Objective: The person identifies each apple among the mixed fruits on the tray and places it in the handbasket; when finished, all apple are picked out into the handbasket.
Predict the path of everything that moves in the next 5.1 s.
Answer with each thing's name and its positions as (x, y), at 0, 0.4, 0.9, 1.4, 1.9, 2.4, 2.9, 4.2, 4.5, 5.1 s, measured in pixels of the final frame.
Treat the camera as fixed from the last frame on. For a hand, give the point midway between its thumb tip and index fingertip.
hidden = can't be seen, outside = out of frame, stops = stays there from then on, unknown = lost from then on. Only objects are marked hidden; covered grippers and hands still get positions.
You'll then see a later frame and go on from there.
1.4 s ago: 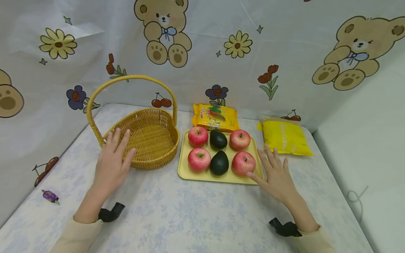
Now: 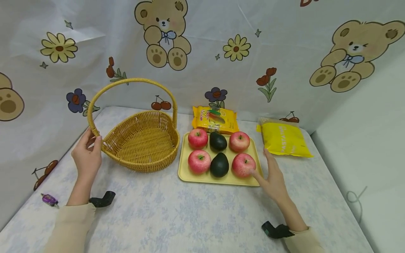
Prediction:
red apple: (244, 166) (244, 166) (244, 166) (244, 166) (244, 166) (246, 162) (225, 149) (144, 133) (143, 131) (139, 133)
right hand: (261, 160) (259, 161) (255, 164) (250, 165) (250, 166) (252, 162) (230, 148) (148, 131) (146, 131) (142, 133)

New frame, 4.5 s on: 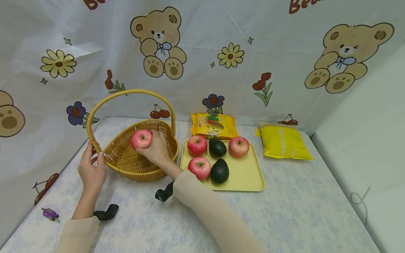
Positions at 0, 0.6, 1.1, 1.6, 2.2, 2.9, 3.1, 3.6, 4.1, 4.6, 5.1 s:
right hand: (145, 141) (142, 142) (144, 147) (142, 145) (143, 143) (148, 149) (158, 152) (203, 145) (242, 131) (248, 132) (248, 134)

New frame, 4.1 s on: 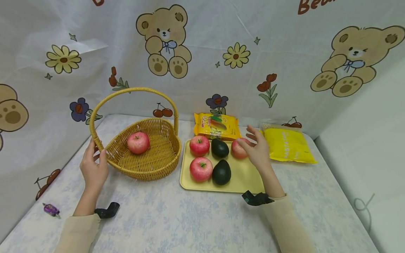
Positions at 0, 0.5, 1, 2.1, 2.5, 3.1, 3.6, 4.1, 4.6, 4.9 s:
right hand: (245, 132) (251, 134) (252, 136) (250, 141) (249, 143) (246, 145) (245, 146) (246, 145) (247, 141) (244, 139)

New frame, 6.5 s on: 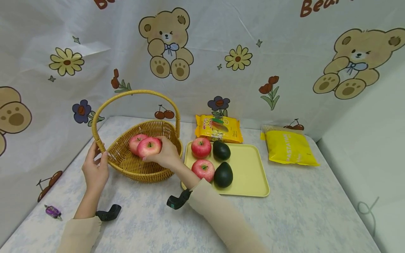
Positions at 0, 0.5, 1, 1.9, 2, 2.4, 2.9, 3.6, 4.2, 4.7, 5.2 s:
red apple: (150, 149) (142, 155) (140, 158) (137, 160) stops
right hand: (151, 148) (144, 155) (142, 157) (143, 158) (143, 157) (144, 149) (177, 138) (210, 130) (209, 136) (207, 139) (205, 142)

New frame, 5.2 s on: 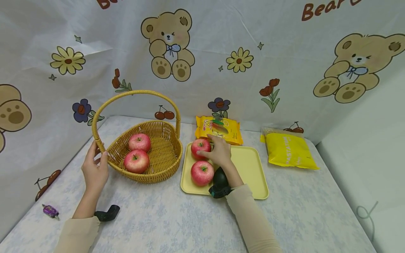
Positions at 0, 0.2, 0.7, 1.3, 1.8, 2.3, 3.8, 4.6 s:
red apple: (201, 149) (201, 149) (201, 148) (201, 148) (202, 146) (205, 142) (170, 136) (158, 138)
right hand: (205, 144) (204, 145) (203, 147) (204, 148) (205, 144) (207, 140) (172, 134) (160, 136)

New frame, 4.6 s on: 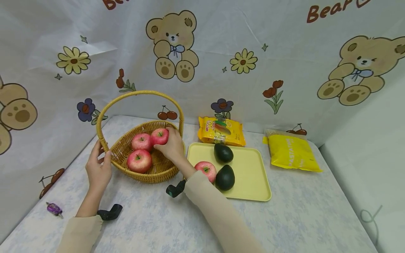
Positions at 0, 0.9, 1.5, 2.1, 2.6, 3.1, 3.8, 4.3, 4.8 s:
right hand: (163, 137) (164, 139) (163, 136) (163, 140) (197, 151) (215, 156) (212, 163) (209, 167) (206, 172)

